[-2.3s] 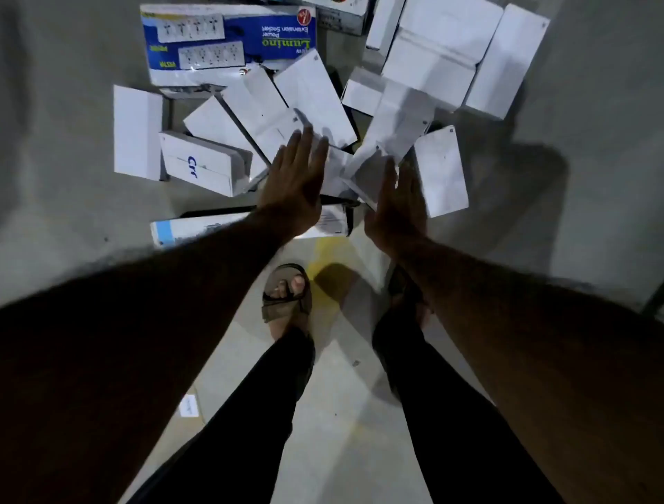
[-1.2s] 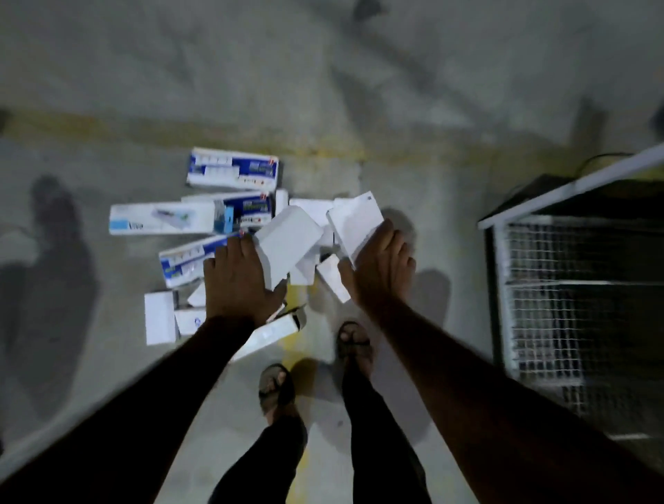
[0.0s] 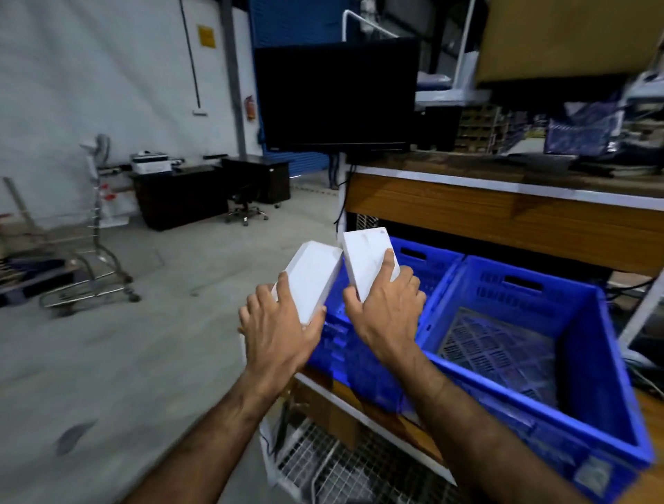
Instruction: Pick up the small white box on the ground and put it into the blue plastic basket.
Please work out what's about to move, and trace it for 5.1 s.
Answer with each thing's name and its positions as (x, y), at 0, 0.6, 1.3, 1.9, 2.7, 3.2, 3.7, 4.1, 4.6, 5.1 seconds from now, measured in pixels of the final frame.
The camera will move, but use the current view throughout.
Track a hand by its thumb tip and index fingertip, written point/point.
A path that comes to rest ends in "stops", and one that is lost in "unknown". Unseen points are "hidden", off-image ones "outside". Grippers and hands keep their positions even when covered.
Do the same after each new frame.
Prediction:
small white box: (308, 279) (357, 279) (359, 315) hidden hidden hidden hidden hidden hidden hidden
small white box: (369, 260) (391, 288) (383, 325) (394, 329) stops
left hand: (320, 308)/(281, 277) (361, 294)/(342, 267) (364, 331)/(358, 301) (306, 296)/(293, 269) outside unknown
right hand: (351, 288)/(393, 258) (369, 296)/(408, 283) (367, 333)/(401, 311) (326, 295)/(340, 265) outside unknown

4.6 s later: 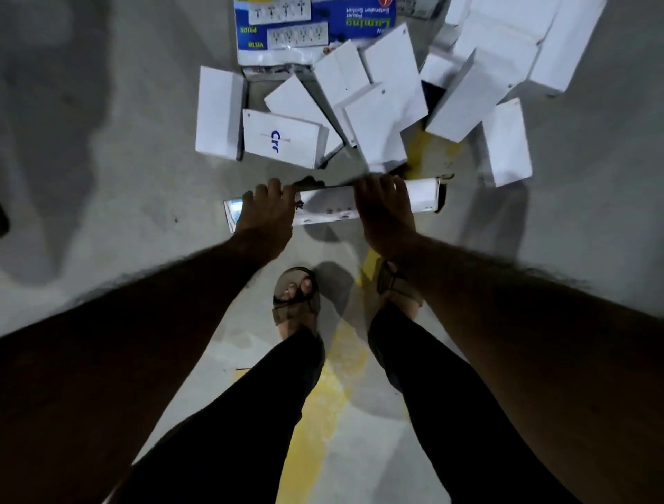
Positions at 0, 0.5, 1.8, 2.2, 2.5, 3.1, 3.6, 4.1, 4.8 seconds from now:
long white and blue Viva box: (334, 204) outside hidden hidden hidden hidden hidden hidden hidden

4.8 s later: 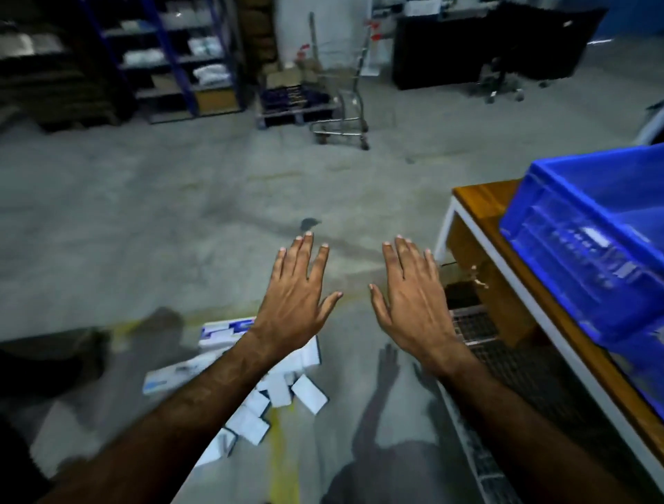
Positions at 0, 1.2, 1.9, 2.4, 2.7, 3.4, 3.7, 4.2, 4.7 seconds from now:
small white box: (278, 389) (278, 389) (278, 389) (273, 384) (275, 362) (339, 203) (453, 157) outside (659, 187)
small white box: (309, 394) (309, 394) (309, 394) (310, 392) (316, 362) (395, 215) (539, 178) outside outside
left hand: (339, 291)/(321, 248) (246, 360)/(232, 330) (273, 393)/(272, 364) (272, 399)/(273, 380) (274, 371)/(272, 356) (324, 224)/(333, 194) (423, 190)/(458, 150) (602, 172)/(652, 139) (623, 203)/(654, 180)
right hand: (375, 285)/(390, 245) (264, 352)/(272, 325) (296, 398)/(305, 374) (305, 399)/(311, 379) (305, 375)/(320, 352) (364, 230)/(413, 210) (494, 196)/(579, 174) outside outside

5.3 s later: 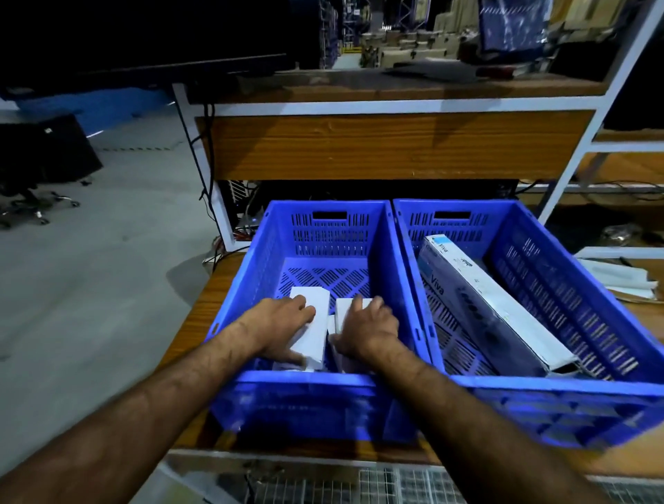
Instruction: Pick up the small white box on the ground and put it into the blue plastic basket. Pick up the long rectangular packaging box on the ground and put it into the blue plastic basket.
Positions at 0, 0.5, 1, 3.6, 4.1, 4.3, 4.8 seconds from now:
small white box: (306, 325) (319, 344) stops
small white box: (355, 324) (371, 338) stops
left hand: (308, 359)/(305, 317) (285, 380)/(243, 333) outside outside unknown
right hand: (330, 336)/(363, 294) (294, 360)/(299, 303) outside outside unknown

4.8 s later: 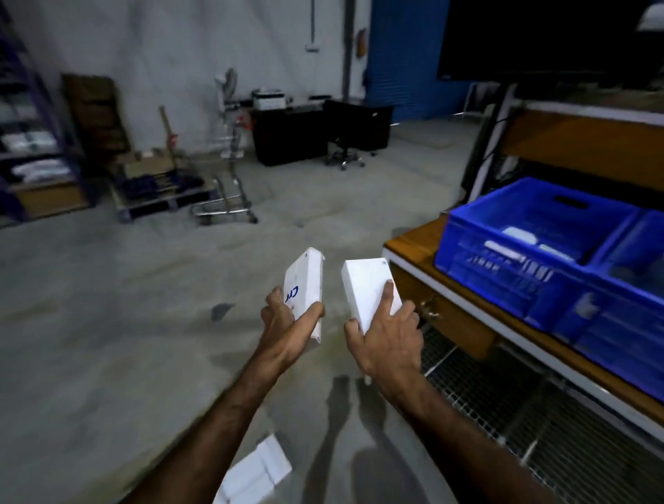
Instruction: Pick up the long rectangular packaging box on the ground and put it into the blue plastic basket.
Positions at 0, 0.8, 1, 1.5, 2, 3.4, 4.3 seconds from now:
small white box marked Crr: (304, 291) (525, 191) (522, 199) (512, 231) (509, 226) stops
small white box: (370, 291) (574, 205) (560, 215) (550, 237) (552, 244) stops
left hand: (322, 304)/(280, 285) (534, 209)/(505, 181) (528, 216)/(508, 190) (524, 246)/(508, 219) (503, 203)/(497, 185) (253, 501)/(211, 471) outside
right hand: (349, 315)/(397, 277) (544, 213)/(589, 208) (533, 221)/(573, 221) (519, 247)/(567, 241) (515, 204)/(534, 194) (305, 429)/(295, 393) outside/(220, 473)

